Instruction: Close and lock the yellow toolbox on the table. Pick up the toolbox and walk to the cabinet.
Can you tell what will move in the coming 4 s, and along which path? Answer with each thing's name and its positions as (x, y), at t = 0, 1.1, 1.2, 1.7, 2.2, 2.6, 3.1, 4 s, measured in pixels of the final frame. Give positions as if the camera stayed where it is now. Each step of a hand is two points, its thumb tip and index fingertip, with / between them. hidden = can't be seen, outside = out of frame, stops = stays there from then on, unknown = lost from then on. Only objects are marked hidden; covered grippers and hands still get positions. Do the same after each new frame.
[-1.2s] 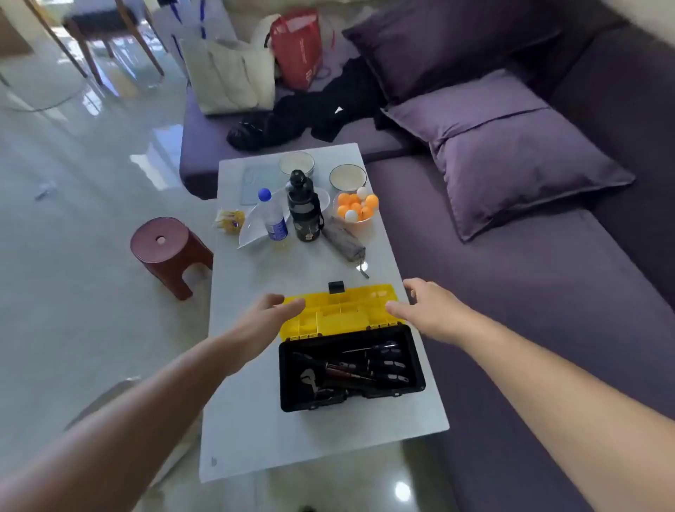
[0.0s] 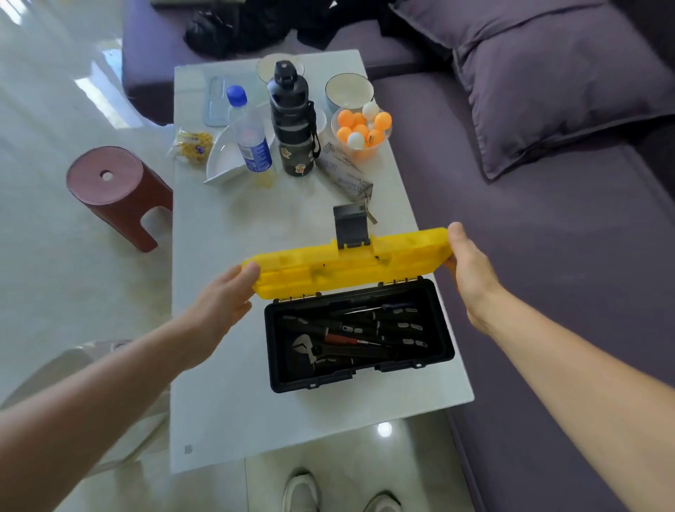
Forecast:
yellow and black toolbox: (356, 317) (362, 336) (361, 335) (360, 332) (362, 339) (362, 357) hidden hidden
left hand: (254, 265)/(269, 265) (341, 370)/(331, 280) (340, 368)/(328, 281) (342, 366)/(329, 286) (371, 325)/(379, 307) (391, 339)/(391, 339) unknown
right hand: (456, 222)/(438, 230) (396, 376)/(388, 388) (379, 362)/(369, 374) (369, 352)/(365, 364) (374, 355)/(368, 363) (417, 371)/(466, 333) unknown

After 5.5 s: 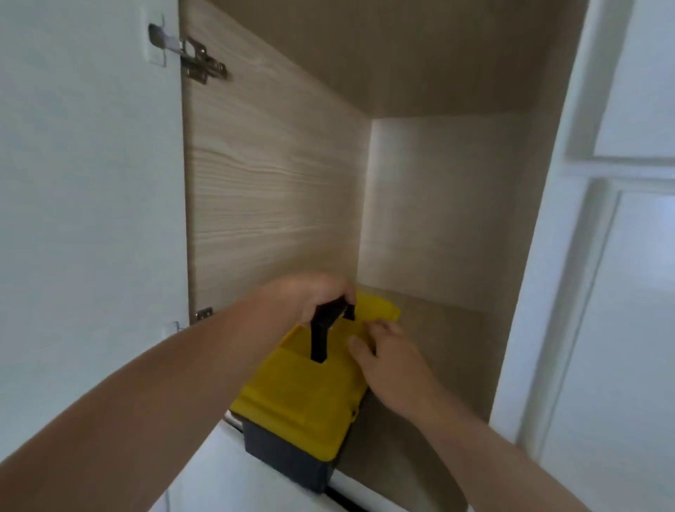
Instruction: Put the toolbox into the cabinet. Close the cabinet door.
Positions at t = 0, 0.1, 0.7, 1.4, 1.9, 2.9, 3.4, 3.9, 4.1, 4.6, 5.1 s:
yellow and black toolbox: (311, 385) (325, 378) (334, 369) (365, 332) (379, 318) (369, 338) (369, 338) (369, 338) (369, 338) (369, 338) hidden
white cabinet door: (90, 201) (90, 201) (90, 201) (90, 201) (90, 201) (90, 201) (90, 201) (6, 220) (40, 227) (275, 226) (308, 247)
left hand: (352, 303)/(345, 307) (358, 301)/(352, 305) (303, 360)/(312, 340) (335, 342)/(341, 308) (353, 329)/(353, 295) unknown
right hand: (350, 335)/(362, 321) (348, 343)/(365, 328) (314, 382)/(319, 344) (359, 345)/(352, 309) (377, 331)/(372, 302) unknown

